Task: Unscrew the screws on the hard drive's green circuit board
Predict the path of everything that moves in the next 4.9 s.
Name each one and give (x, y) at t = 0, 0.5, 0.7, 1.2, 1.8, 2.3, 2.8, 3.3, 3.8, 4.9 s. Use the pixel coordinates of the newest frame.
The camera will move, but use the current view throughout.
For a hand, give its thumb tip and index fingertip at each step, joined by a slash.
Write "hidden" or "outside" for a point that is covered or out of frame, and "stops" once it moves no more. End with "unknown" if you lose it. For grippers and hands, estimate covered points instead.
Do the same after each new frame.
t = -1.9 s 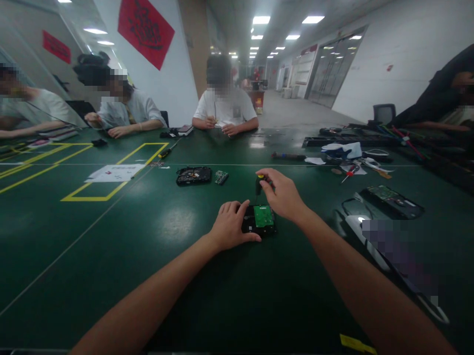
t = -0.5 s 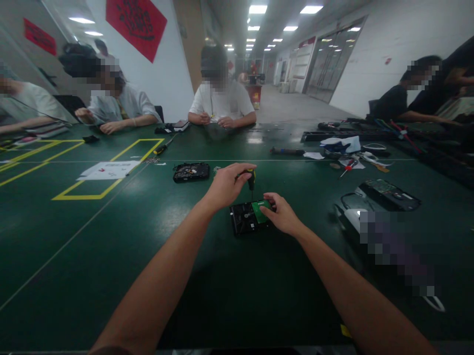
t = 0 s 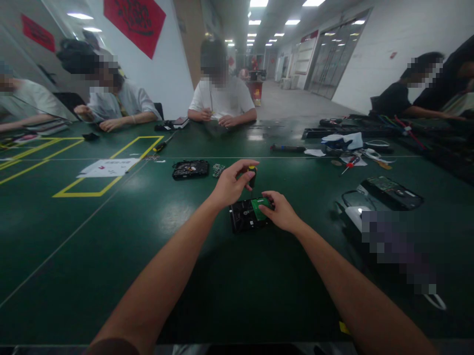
left hand: (255, 173)/(259, 164) (257, 167)/(260, 165) (252, 165)/(257, 166) (263, 170)/(256, 168) (252, 164)/(259, 166) (258, 166)/(250, 169) (259, 169)/(258, 166) (254, 163)/(260, 167) (260, 169)/(252, 171) (265, 171)/(259, 170)

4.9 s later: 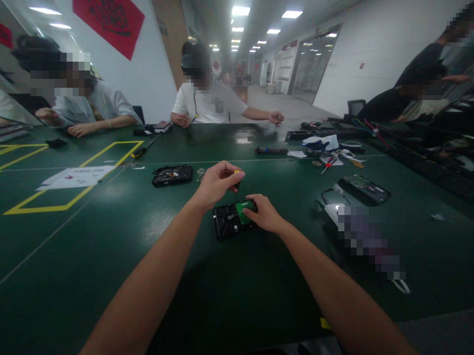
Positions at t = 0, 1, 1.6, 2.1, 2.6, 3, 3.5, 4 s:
left hand: (245, 173)/(240, 173) (243, 173)/(238, 172) (239, 172)/(239, 170) (239, 166)/(238, 171) (237, 166)/(242, 169) (243, 173)/(234, 173) (237, 168)/(243, 169) (240, 171)/(235, 171)

